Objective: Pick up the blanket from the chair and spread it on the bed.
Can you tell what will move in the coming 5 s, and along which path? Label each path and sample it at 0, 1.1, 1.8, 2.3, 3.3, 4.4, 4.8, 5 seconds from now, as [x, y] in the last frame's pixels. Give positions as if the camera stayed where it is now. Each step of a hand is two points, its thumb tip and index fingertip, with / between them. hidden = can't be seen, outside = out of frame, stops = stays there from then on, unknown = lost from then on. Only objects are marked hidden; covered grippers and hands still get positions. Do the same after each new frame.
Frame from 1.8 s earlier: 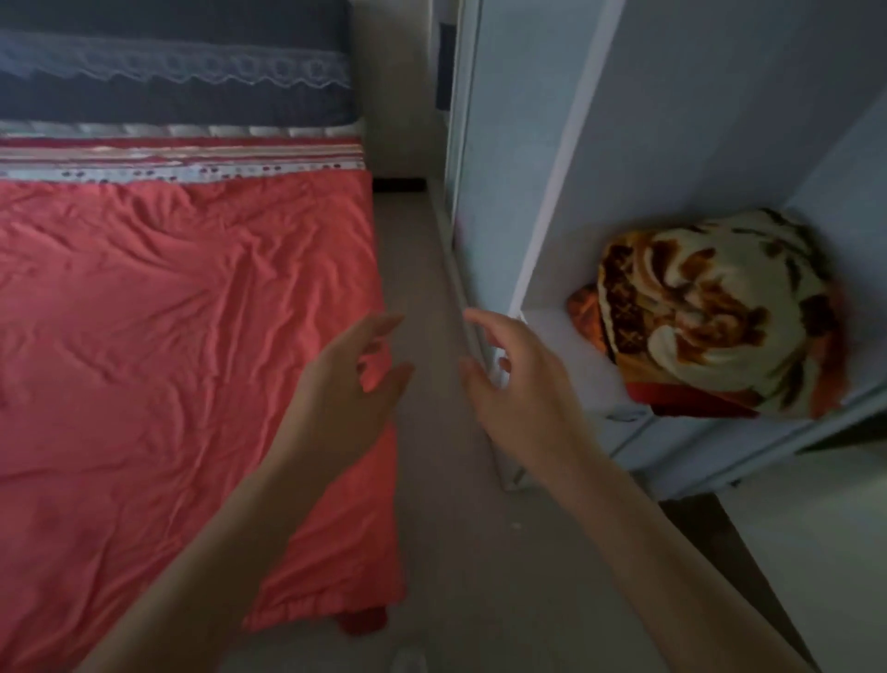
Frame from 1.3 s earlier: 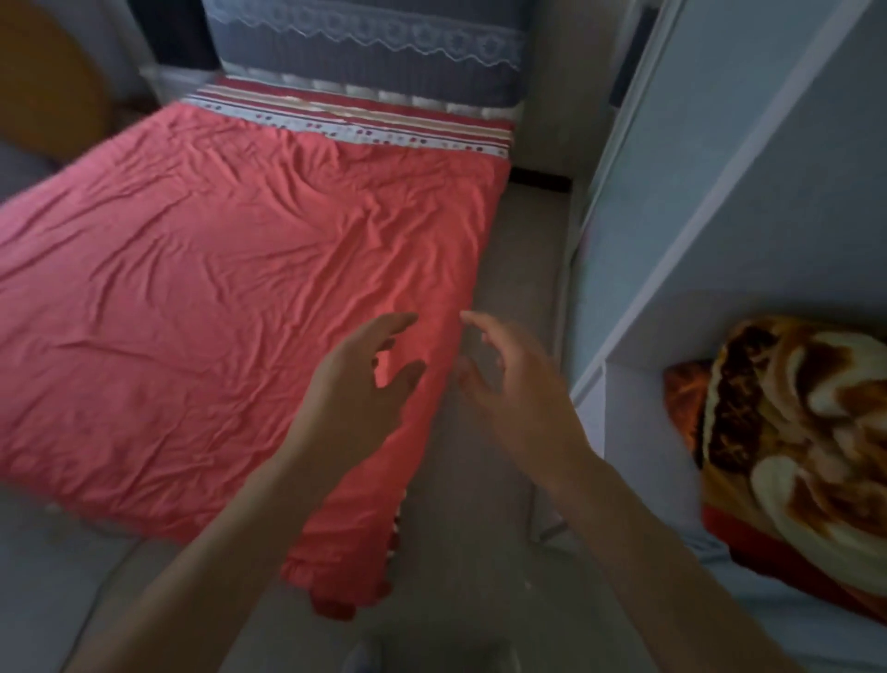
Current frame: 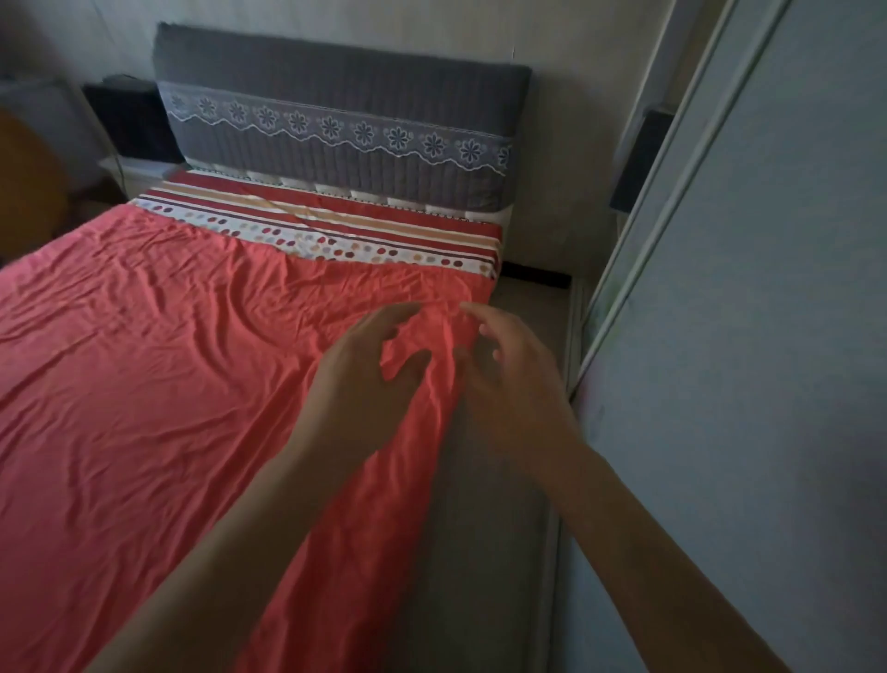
red blanket: [194, 409] [194, 409] [194, 409] [194, 409] [281, 277] [321, 266] [347, 263] [364, 265]
left hand: [426, 355]/[420, 304] [385, 169]/[377, 145] [332, 180]/[323, 166] [321, 231]/[322, 223] [326, 271]/[333, 265] [348, 253]/[349, 245] [389, 253]/[392, 253] [403, 262]/[407, 258]
right hand: [455, 340]/[463, 302] [408, 161]/[403, 155] [350, 177]/[342, 173] [336, 222]/[333, 222] [348, 274]/[350, 270] [365, 252]/[371, 254] [388, 256]/[398, 261] [407, 261]/[415, 264]

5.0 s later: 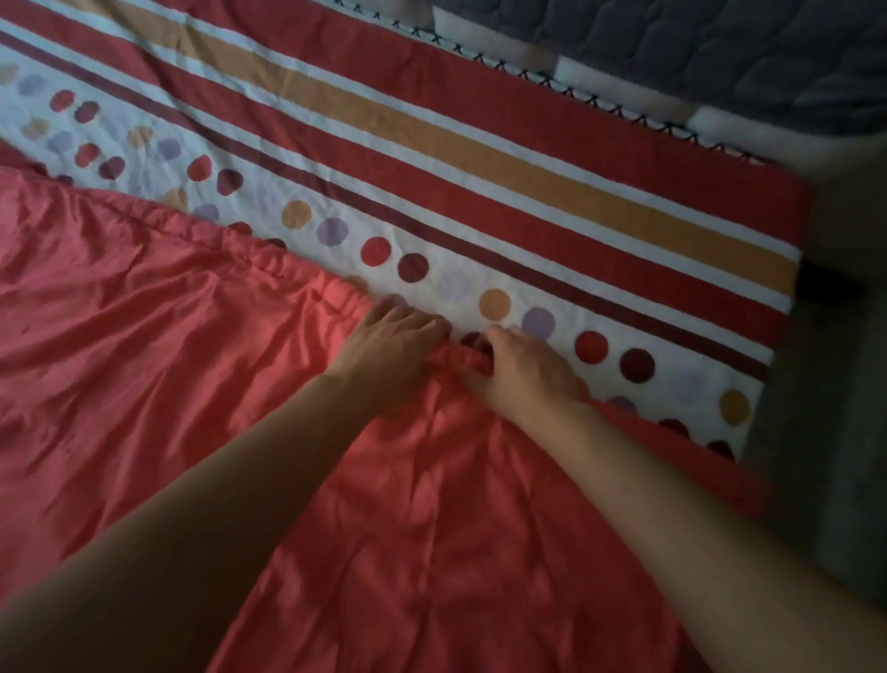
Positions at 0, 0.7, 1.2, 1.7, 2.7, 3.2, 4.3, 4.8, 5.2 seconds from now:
red blanket: [277, 382] [412, 497] [377, 419] [416, 402] outside outside outside outside [11, 395]
left hand: [438, 354]/[456, 326] [503, 358]/[513, 348] [615, 432]/[614, 401] [682, 386]/[681, 386] [243, 376]/[218, 303] outside outside [108, 313]/[55, 277] [132, 304]/[98, 265]
right hand: [450, 358]/[481, 347] [586, 377]/[595, 370] [640, 447]/[648, 453] [723, 412]/[729, 425] [321, 364]/[328, 327] outside outside [51, 253]/[50, 239] [68, 211]/[66, 197]

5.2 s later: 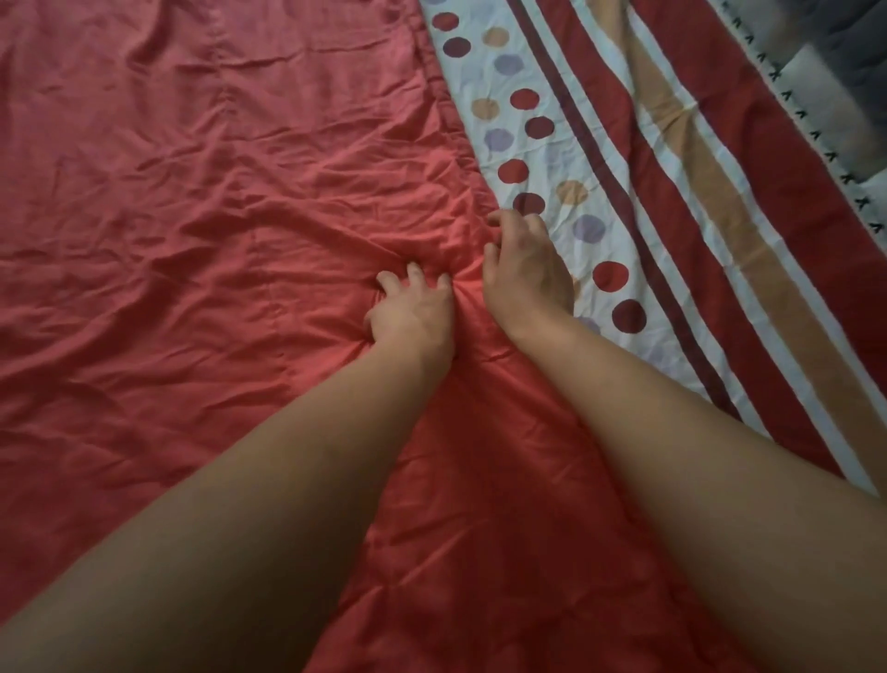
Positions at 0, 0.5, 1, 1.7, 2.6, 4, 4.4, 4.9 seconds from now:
red blanket: [284, 319] [283, 306] [282, 309] [287, 318] [235, 521] outside outside outside
left hand: [442, 334]/[443, 271] [426, 300]/[437, 263] [432, 315]/[440, 261] [440, 305]/[440, 258] [370, 571]/[350, 490] outside outside outside
right hand: [490, 238]/[492, 216] [485, 230]/[510, 221] [512, 235]/[518, 200] [462, 282]/[492, 234] [387, 550]/[395, 466] outside outside outside

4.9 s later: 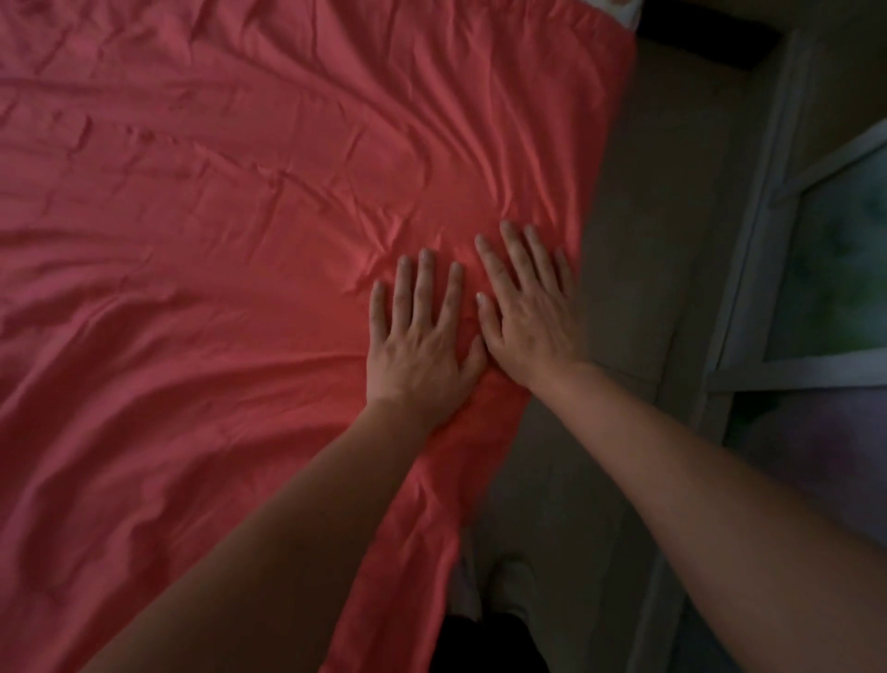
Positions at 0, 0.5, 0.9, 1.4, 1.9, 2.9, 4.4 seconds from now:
red blanket: [263, 284] [255, 407] [150, 543] [125, 591] [141, 614] outside outside
left hand: [477, 336]/[450, 268] [496, 478]/[491, 404] [410, 618]/[383, 525] outside/[351, 667] outside outside outside
right hand: [485, 292]/[489, 236] [509, 449]/[519, 381] [453, 565]/[460, 489] [407, 618]/[440, 600] [453, 630]/[461, 628] outside outside

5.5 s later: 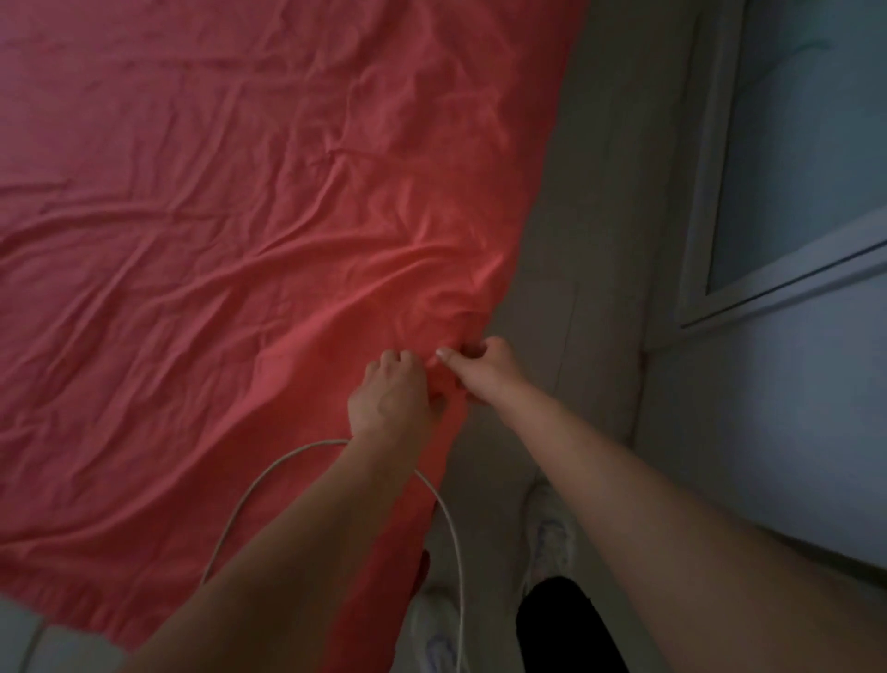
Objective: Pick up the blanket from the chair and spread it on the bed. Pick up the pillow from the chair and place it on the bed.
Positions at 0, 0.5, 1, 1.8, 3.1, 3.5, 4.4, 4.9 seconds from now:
red blanket: [249, 264] [248, 336] [223, 363] [202, 477] [152, 485] [138, 480] outside outside
left hand: [442, 391]/[414, 370] [429, 414]/[417, 417] [428, 478]/[408, 484] [332, 649]/[329, 643] [128, 672]/[129, 629] [126, 627]/[131, 595] outside/[45, 627] outside
right hand: [437, 350]/[458, 351] [427, 390]/[449, 401] [427, 440]/[448, 441] [349, 594]/[375, 598] outside/[210, 641] [210, 653]/[217, 642] outside/[118, 613] outside

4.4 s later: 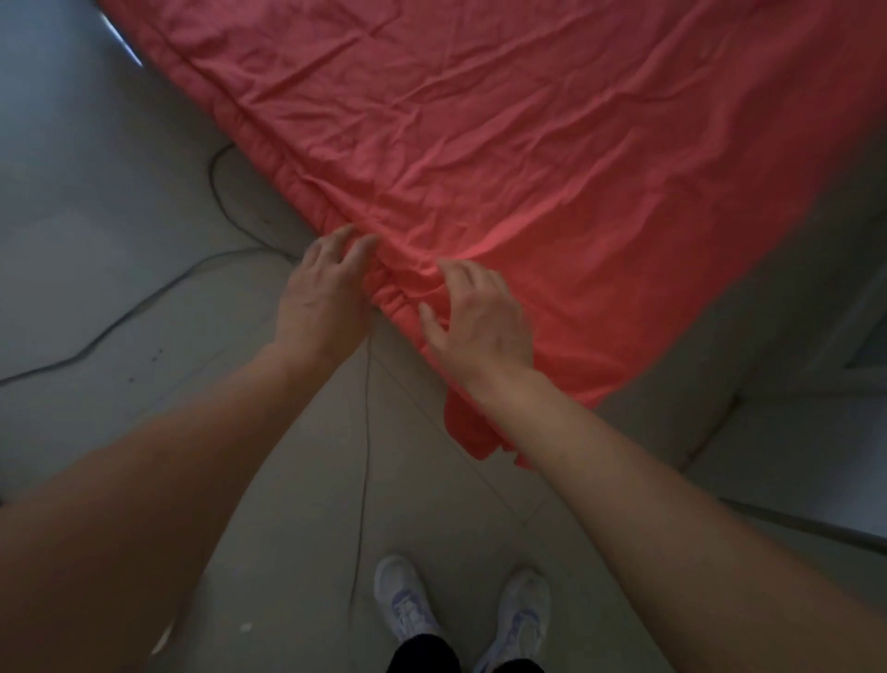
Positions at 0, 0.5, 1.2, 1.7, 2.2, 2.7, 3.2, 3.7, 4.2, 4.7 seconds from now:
left hand: [354, 292]/[372, 242] outside unknown
right hand: [424, 303]/[442, 262] outside unknown

